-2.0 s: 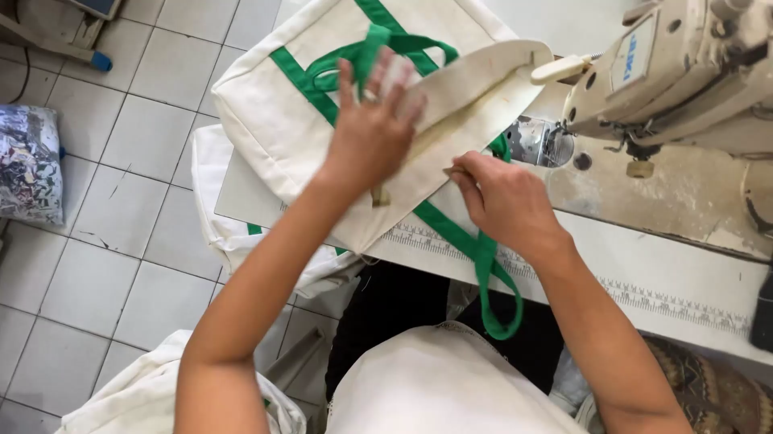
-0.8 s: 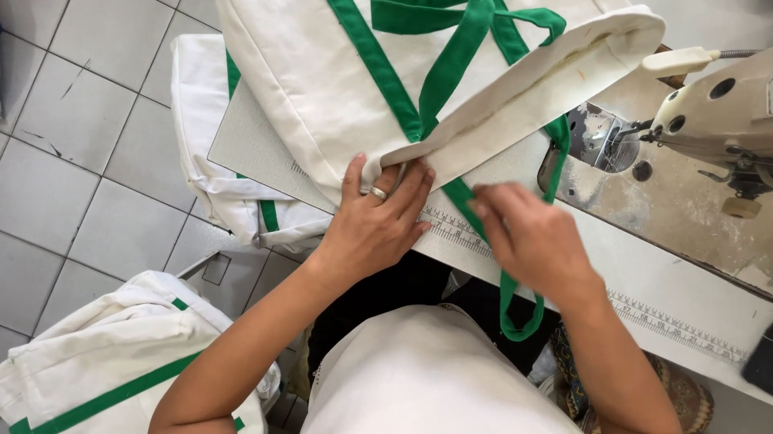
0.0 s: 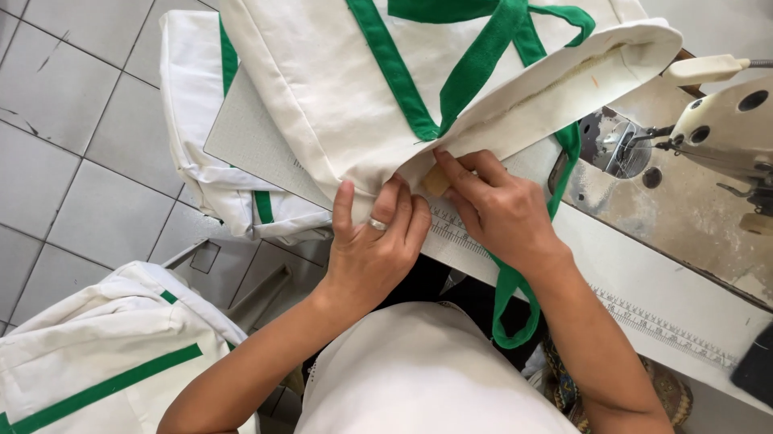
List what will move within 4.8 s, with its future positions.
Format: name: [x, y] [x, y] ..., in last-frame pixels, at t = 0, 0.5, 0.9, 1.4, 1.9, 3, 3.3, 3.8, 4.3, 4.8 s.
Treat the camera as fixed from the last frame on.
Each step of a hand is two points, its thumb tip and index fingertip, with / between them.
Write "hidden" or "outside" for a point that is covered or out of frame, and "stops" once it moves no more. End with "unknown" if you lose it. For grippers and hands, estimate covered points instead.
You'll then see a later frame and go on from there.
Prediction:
small brown cardboard template: [435, 181] [422, 183] [423, 180] [422, 174] [421, 176] [412, 173] [416, 172] [416, 170] hidden hidden
orange tailor's chalk: hidden hidden hidden hidden hidden [425, 165] [432, 162] [436, 157] [406, 181] [414, 181]
left hand: [418, 214]/[413, 205] [423, 220]/[412, 194] [434, 225]/[411, 188] [430, 221]/[427, 183] [430, 227]/[427, 185] [421, 231]/[423, 193] [427, 231]/[424, 190] [428, 235]/[423, 183] [432, 242]/[419, 213] [433, 238]/[421, 220]
right hand: [451, 187]/[436, 162] [448, 190]/[436, 165] [446, 185]/[436, 167] [462, 167]/[431, 159] [468, 170]/[430, 161] [424, 172]/[416, 158] [428, 170]/[424, 157] [434, 161]/[428, 149] [407, 185]/[407, 173] [404, 190]/[409, 181]

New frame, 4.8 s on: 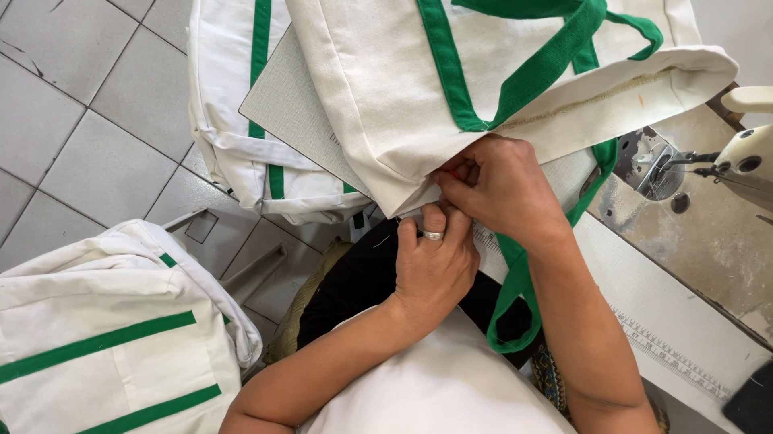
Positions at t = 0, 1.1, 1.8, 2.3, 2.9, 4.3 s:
white canvas tote bag with green handles: [488, 70] [521, 50] [511, 46] [507, 49] [507, 50] [498, 44]
small brown cardboard template: hidden hidden [440, 140] [446, 137] [454, 124] [441, 123]
orange tailor's chalk: [452, 175] [468, 191] [502, 148] [507, 145] hidden [459, 129]
left hand: [460, 235]/[451, 215] [449, 115]/[462, 113] [424, 129]/[472, 123] [424, 138]/[474, 124] [444, 118]/[466, 115] [439, 130]/[452, 119]
right hand: [440, 182]/[446, 174] [475, 197]/[481, 186] [445, 133]/[475, 129] [453, 119]/[478, 124] [453, 117]/[480, 125] [459, 132]/[466, 116]

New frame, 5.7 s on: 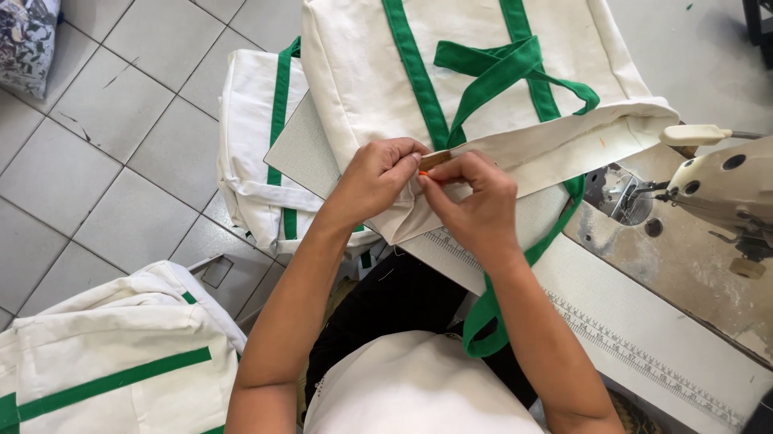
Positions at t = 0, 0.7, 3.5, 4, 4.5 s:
white canvas tote bag with green handles: [471, 99] [476, 98] [446, 107] stops
left hand: [417, 157]/[437, 163] [420, 155]/[437, 156] [215, 243]/[225, 245] [241, 227]/[244, 227] [196, 240]/[202, 233]
right hand: [422, 178]/[433, 175] [466, 169]/[463, 159] unknown

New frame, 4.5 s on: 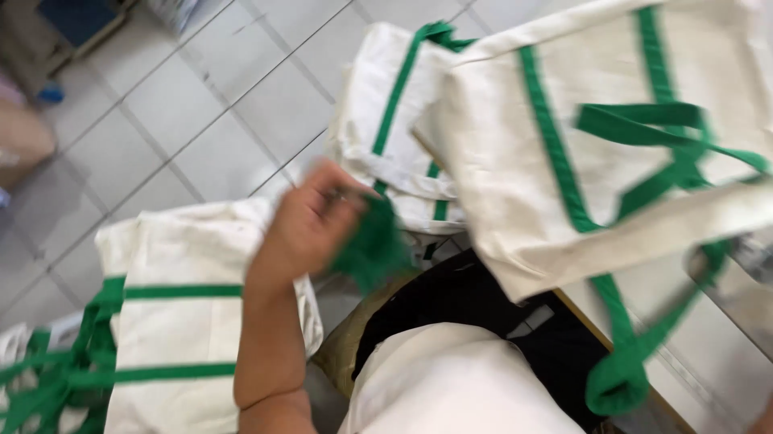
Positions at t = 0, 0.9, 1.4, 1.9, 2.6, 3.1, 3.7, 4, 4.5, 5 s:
green fabric zipper panel: [372, 245] [678, 368] [714, 371] [718, 367] [715, 373] [702, 341] [749, 387] outside [768, 395] outside
left hand: [349, 203]/[355, 197] [730, 291]/[708, 298] [748, 326]/[732, 324] [737, 341]/[705, 354] [772, 320]/[722, 327] [755, 275]/[735, 298] outside outside outside outside

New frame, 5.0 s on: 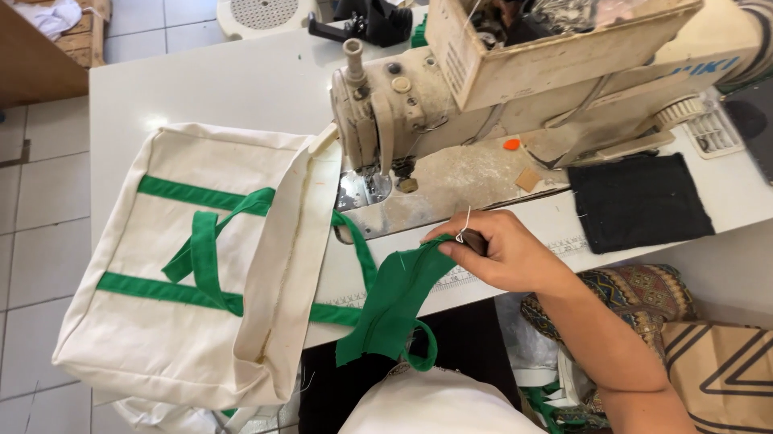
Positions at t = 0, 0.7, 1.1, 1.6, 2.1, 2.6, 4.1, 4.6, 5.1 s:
white canvas tote bag with green handles: [205, 259] [205, 259] [205, 259] [205, 259] [205, 259] [205, 259] [205, 259] [205, 259] [183, 271]
green fabric zipper panel: [393, 299] [382, 309] [382, 315] [390, 314] [394, 312] [393, 311] [310, 302] [309, 328] [304, 269]
large black scissors: [473, 241] [488, 230] [501, 246] [488, 251] [488, 250] [493, 257] [591, 168] [599, 194] [599, 194]
left hand: [430, 262]/[379, 178] [396, 264]/[390, 261] [394, 266]/[393, 263] [408, 274]/[408, 267] [409, 275]/[409, 269] [405, 267]/[407, 256] [322, 235]/[318, 242] [332, 249]/[321, 251] [233, 298]/[249, 278]
right hand: [440, 252]/[426, 244] [448, 241]/[437, 224] [437, 261]/[447, 255] [426, 264]/[430, 258] [431, 258]/[425, 253] [439, 267]/[447, 266] [565, 195]/[549, 180] [336, 254]/[329, 231] [322, 204]/[333, 205]

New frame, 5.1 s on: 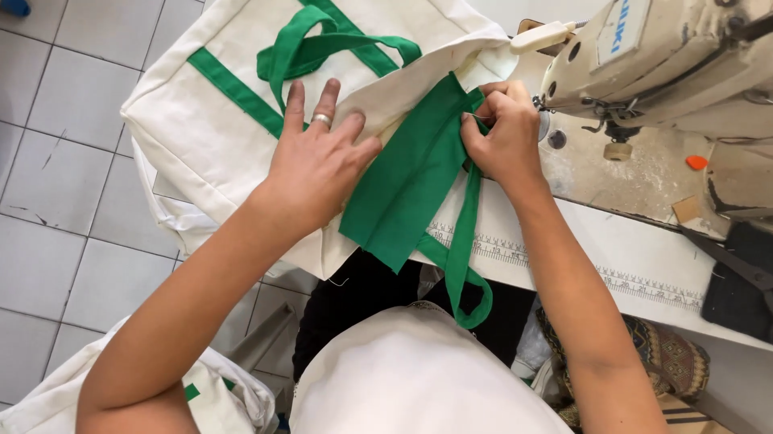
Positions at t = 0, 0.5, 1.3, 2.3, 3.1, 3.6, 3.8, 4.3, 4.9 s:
white canvas tote bag with green handles: [302, 108] [307, 112] [319, 90] [292, 101] [281, 106] [281, 106] [281, 106] [295, 94] [110, 125]
green fabric zipper panel: [411, 175] [421, 160] [411, 177] [401, 198] [248, 228] [128, 250] [275, 188] [404, 288] hidden
white canvas tote bag with green handles: [175, 217] [175, 217] [175, 217] [175, 217] [175, 217] [175, 217] [175, 217] [223, 177] outside
left hand: [340, 167]/[364, 155] [344, 194]/[368, 172] [348, 223]/[366, 174] [343, 164]/[349, 138] [156, 246]/[146, 244] [20, 298]/[41, 281] [112, 250]/[131, 244] [236, 208]/[236, 222] outside
right hand: [471, 117]/[483, 125] [478, 116]/[491, 121] [464, 123]/[480, 130] [464, 140]/[454, 131] [401, 116]/[388, 99] [283, 111]/[283, 105] [323, 100]/[319, 89] [333, 263]/[301, 170] [171, 231]/[123, 224]

